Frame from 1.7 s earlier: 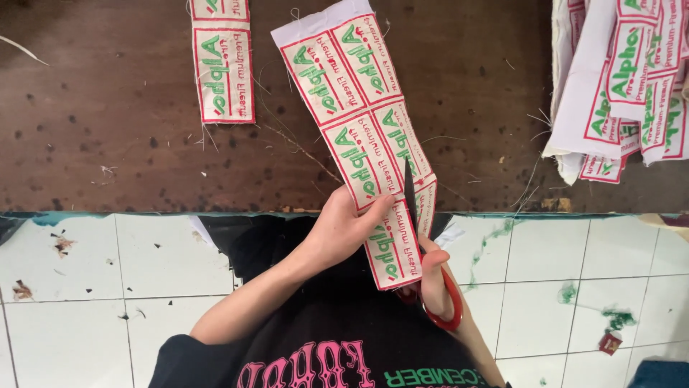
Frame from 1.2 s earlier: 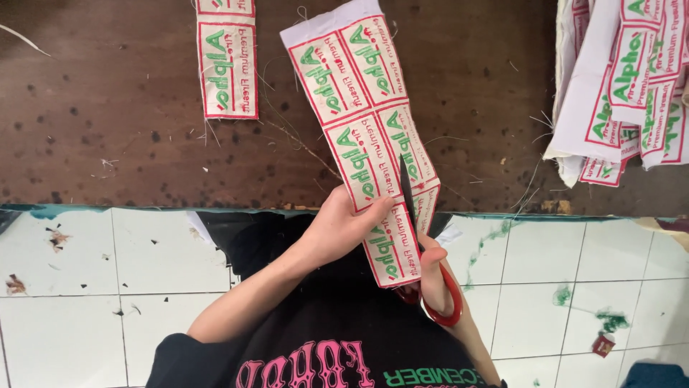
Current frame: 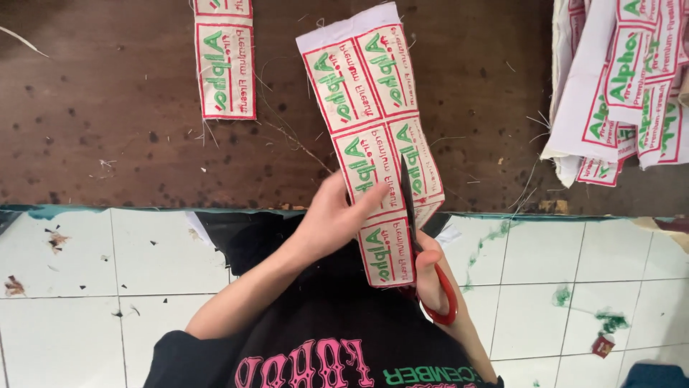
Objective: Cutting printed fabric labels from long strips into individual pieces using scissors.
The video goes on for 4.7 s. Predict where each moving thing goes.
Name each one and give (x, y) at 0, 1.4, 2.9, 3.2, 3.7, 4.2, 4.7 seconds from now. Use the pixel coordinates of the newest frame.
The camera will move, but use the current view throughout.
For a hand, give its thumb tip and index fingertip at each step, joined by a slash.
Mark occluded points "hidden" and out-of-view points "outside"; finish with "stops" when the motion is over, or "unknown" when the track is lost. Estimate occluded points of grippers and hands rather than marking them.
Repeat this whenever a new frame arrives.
red-handled scissors: (416, 244) (417, 241) (413, 233) (412, 229) (414, 230) (415, 223) (420, 220)
printed label strip with white end: (361, 160) (368, 163) (367, 172) (368, 172) (376, 176) (375, 184) (382, 194)
printed label strip with white end: (405, 129) (414, 128) (420, 137) (423, 140) (427, 144) (426, 146) (430, 149)
left hand: (389, 184)/(393, 176) (389, 166)/(396, 162) (393, 167)/(394, 164) (393, 172)/(394, 170) (402, 158)/(402, 152) (401, 167)/(403, 162) (399, 158)/(403, 149)
right hand: (443, 257)/(372, 230) (436, 263)/(369, 222) (413, 246)/(372, 204) (397, 245)/(373, 196) (433, 247)/(371, 199) (427, 245)/(374, 192) (441, 246)/(369, 198)

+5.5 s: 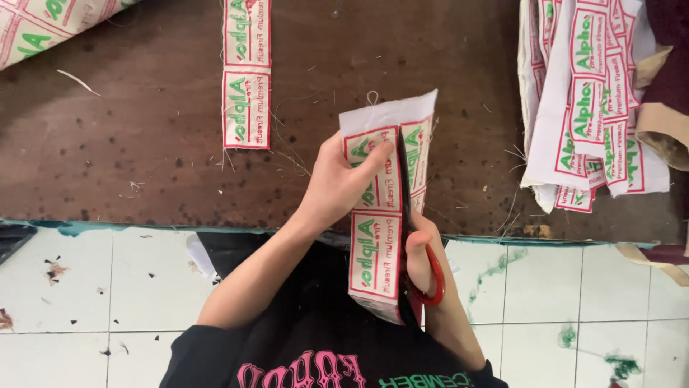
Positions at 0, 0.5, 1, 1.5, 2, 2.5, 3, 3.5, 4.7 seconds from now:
red-handled scissors: (410, 218) (411, 207) (409, 193) (408, 172) (413, 174) (406, 167) (418, 191) (487, 189) hidden
printed label strip with white end: (376, 213) (376, 214) (374, 211) (377, 207) (370, 214) (373, 211) (356, 172) (348, 195) (316, 156)
printed label strip with white end: (417, 172) (422, 169) (418, 156) (419, 148) (427, 148) (415, 154) (388, 162) (452, 173) (588, 50)
left hand: (387, 147)/(385, 144) (391, 149)/(390, 145) (388, 140)/(385, 134) (392, 139)/(389, 142) (388, 145)/(386, 145) (388, 144)/(382, 146) (356, 120)/(363, 120) (351, 181)/(363, 182) (305, 175)/(320, 151)
right hand: (430, 238)/(369, 212) (429, 216)/(368, 193) (436, 202)/(370, 206) (438, 169)/(371, 184) (449, 182)/(381, 191) (455, 171)/(383, 185) (372, 197)/(393, 162) (441, 176)/(446, 153) unknown

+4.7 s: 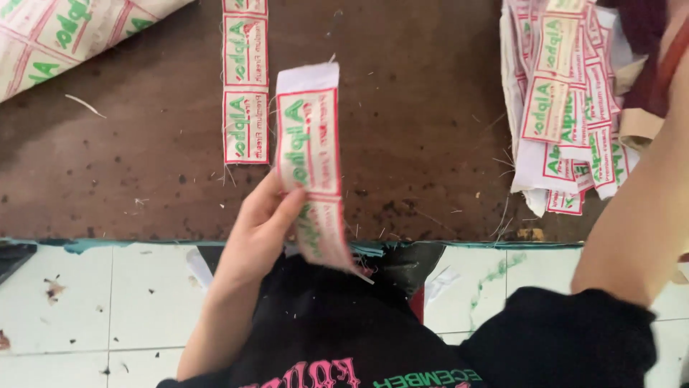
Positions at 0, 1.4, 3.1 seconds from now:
red-handled scissors: hidden (636, 200) (461, 263)
printed label strip with white end: (312, 172) (558, 73) hidden
narrow printed label strip: (245, 84) (232, 79) (540, 77)
large folded sheet of printed labels: (67, 32) (67, 32) outside
left hand: (302, 192)/(315, 168) (271, 90)/(212, 84) (94, 2)/(24, 1)

